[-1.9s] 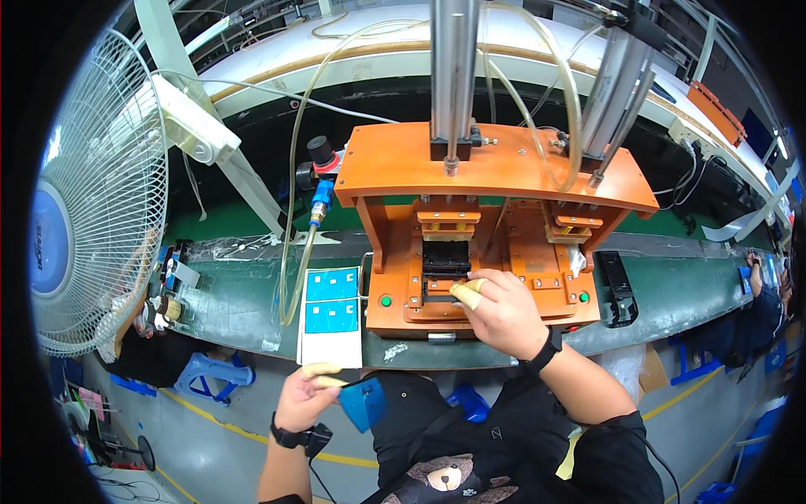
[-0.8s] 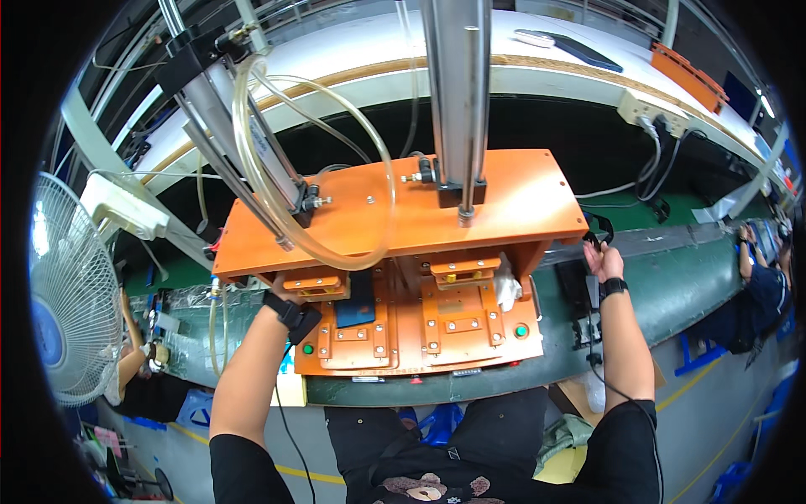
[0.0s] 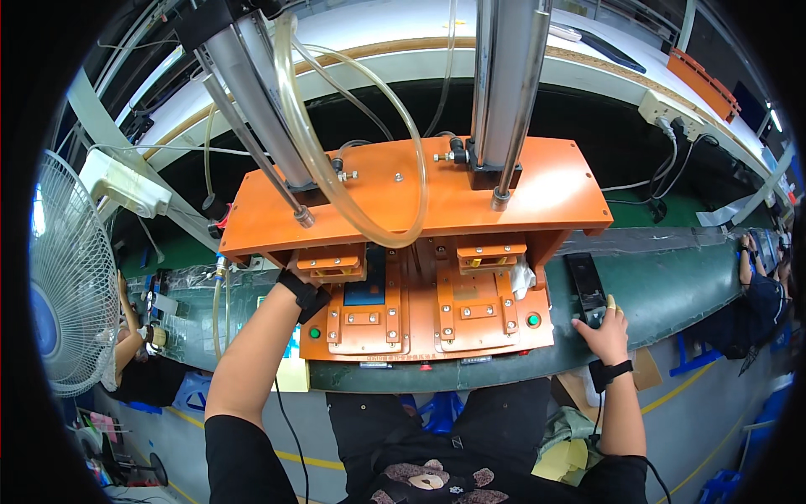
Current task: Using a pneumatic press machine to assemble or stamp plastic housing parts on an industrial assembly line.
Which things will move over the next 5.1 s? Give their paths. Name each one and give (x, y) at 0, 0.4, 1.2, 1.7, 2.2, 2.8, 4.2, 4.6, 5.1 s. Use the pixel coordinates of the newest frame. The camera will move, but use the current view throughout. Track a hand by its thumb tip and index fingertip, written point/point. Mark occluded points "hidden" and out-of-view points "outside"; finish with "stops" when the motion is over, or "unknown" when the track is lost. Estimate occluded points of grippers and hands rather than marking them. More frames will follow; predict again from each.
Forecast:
black plastic housing: (586, 287) (591, 296) (415, 393) (350, 324) (357, 309) (348, 315) (348, 315) (356, 314) (626, 291)
blue adhesive film: (366, 280) (367, 270) (357, 289) hidden hidden hidden hidden hidden (620, 283)
blue adhesive film: (264, 350) (264, 350) (264, 350) (264, 350) (264, 350) (264, 350) (239, 396) (331, 386) (359, 301)
left hand: (354, 239)/(357, 228) (369, 263)/(366, 233) (405, 470)/(414, 422) (357, 353)/(360, 308) (351, 339)/(364, 298) (334, 369)/(321, 332) (221, 387)/(222, 390) (307, 359)/(307, 356) (330, 267)/(334, 252)
right hand: (579, 324)/(614, 298) (587, 331)/(620, 306) (453, 457)/(417, 415) (419, 406)/(392, 387) (459, 421)/(447, 400) (436, 428)/(426, 407) (370, 369)/(365, 348) (389, 349)/(384, 337) (652, 337)/(646, 332)

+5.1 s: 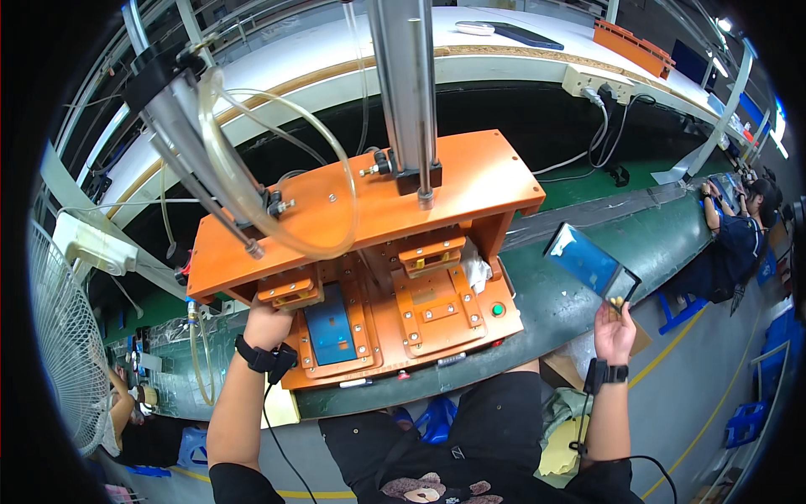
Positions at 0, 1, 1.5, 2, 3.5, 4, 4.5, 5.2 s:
black plastic housing: hidden hidden (547, 257) (560, 326) (331, 325) (329, 336) stops
blue adhesive film: (329, 325) (333, 309) (334, 302) (337, 291) hidden hidden hidden hidden
blue adhesive film: (253, 352) (253, 352) (253, 352) (253, 352) (253, 352) (253, 352) (253, 352) (318, 410)
pale yellow backing sheet: (280, 403) (280, 403) (280, 403) (280, 403) (280, 403) (280, 403) (264, 382) (333, 429)
left hand: (296, 297)/(297, 282) (296, 287)/(296, 270) (325, 264)/(320, 244) (324, 287)/(323, 262) (326, 362)/(326, 321) (313, 394)/(290, 357) (301, 403)/(282, 386) (384, 468)/(374, 456)
right hand: (628, 303)/(621, 300) (499, 196)/(502, 193) (564, 270)/(562, 267) (576, 386)/(564, 359) (449, 401)/(440, 393) (443, 410)/(433, 400) (426, 418)/(419, 409) (357, 426)/(348, 418)

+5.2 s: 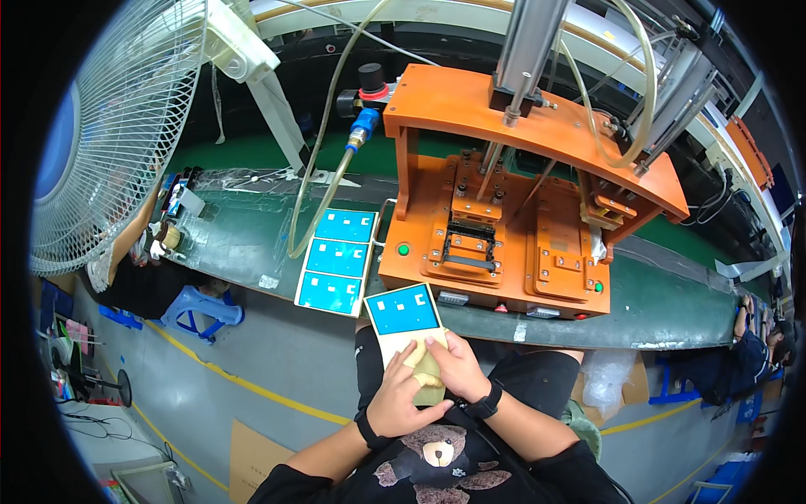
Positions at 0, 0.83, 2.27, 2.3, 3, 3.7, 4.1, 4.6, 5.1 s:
black plastic housing: (470, 246) (470, 246) (657, 358) (662, 344) hidden hidden hidden hidden hidden
black plastic housing: hidden hidden hidden hidden hidden (621, 248) (604, 286) stops
blue adhesive film: (402, 310) (492, 347) (425, 259) (428, 254) (421, 231) (442, 218) (450, 205) stops
pale yellow backing sheet: (409, 335) (602, 406) hidden hidden hidden hidden hidden hidden hidden
left hand: (438, 395)/(436, 378) (440, 342)/(451, 334) (418, 215)/(426, 191) (422, 214)/(430, 192) (401, 174)/(400, 158) (434, 170)/(432, 150) (440, 176)/(443, 152) (441, 190)/(442, 159) (441, 178)/(444, 152)
right hand: (426, 342)/(415, 332) (597, 420)/(595, 417) (665, 361)/(663, 350) (663, 361)/(662, 350) (592, 188)/(585, 187) (635, 241)/(631, 245) (621, 313)/(620, 314) (621, 313)/(625, 307) (620, 308)/(623, 303)

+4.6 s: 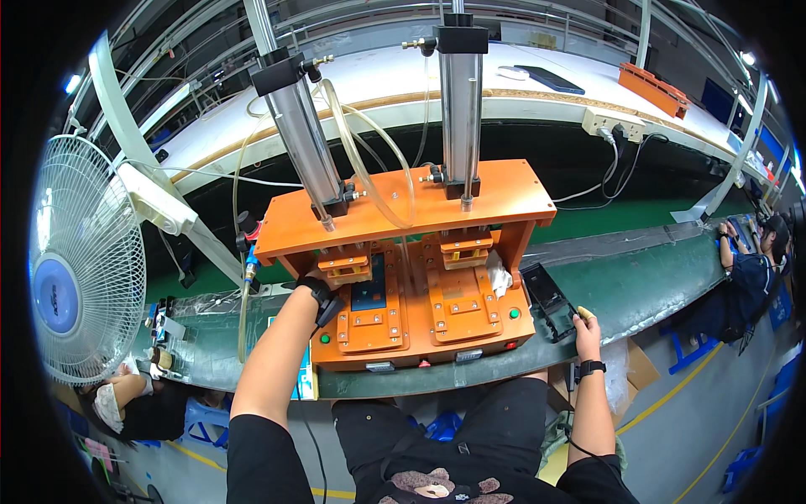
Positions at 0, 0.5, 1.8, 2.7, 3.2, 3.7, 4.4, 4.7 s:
black plastic housing: (549, 300) (545, 298) (441, 365) (358, 325) (358, 310) (358, 310) (350, 319) (350, 319)
left hand: (358, 275)/(352, 248) (351, 266)/(347, 243) (432, 461)/(433, 409) (364, 361)/(363, 332) (361, 343)/(362, 307) (366, 351)/(363, 303) (335, 386)/(318, 347) (317, 401)/(299, 379)
right hand: (575, 316)/(579, 308) (571, 312)/(575, 305) (469, 439)/(446, 398) (428, 403)/(406, 387) (442, 418)/(425, 400) (435, 420)/(421, 400) (428, 421)/(415, 401) (399, 419)/(387, 406)

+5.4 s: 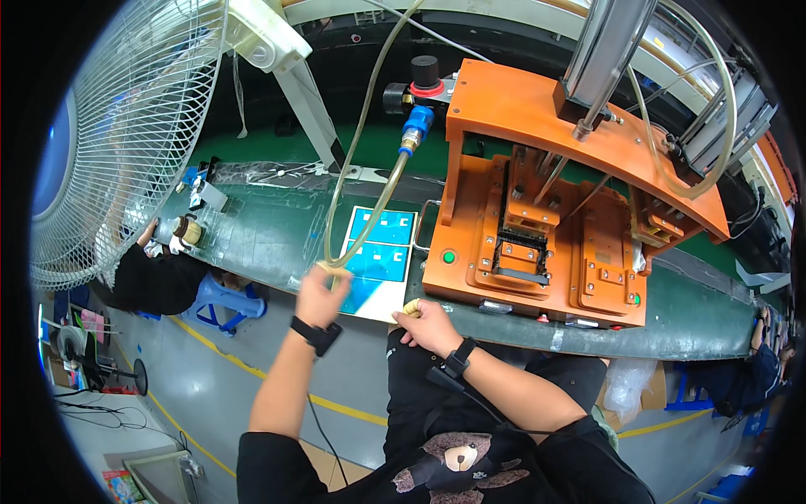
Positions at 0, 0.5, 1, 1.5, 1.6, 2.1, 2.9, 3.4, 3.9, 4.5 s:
black plastic housing: (521, 256) (521, 256) (580, 278) (677, 296) (666, 276) (632, 250) hidden hidden hidden hidden
blue adhesive film: hidden hidden hidden (673, 287) (661, 265) hidden hidden hidden hidden hidden
blue adhesive film: (356, 294) (299, 315) (497, 320) (504, 240) (496, 227) (504, 208) (510, 209) stops
left hand: (349, 279)/(344, 273) (274, 309)/(272, 293) (449, 285)/(456, 255) (487, 200)/(492, 181) (475, 190)/(483, 170) (482, 173)/(485, 151) (498, 218)/(497, 190) (497, 229)/(489, 188) (457, 244)/(460, 224) (399, 248)/(409, 230)
right hand: (393, 313)/(400, 319) (497, 322)/(505, 301) (611, 302)/(620, 282) (678, 344)/(676, 336) (671, 317)/(667, 309) (642, 245)/(640, 244) (641, 263)/(637, 259) (635, 299)/(633, 284) (637, 302)/(633, 287) (630, 301)/(630, 285)

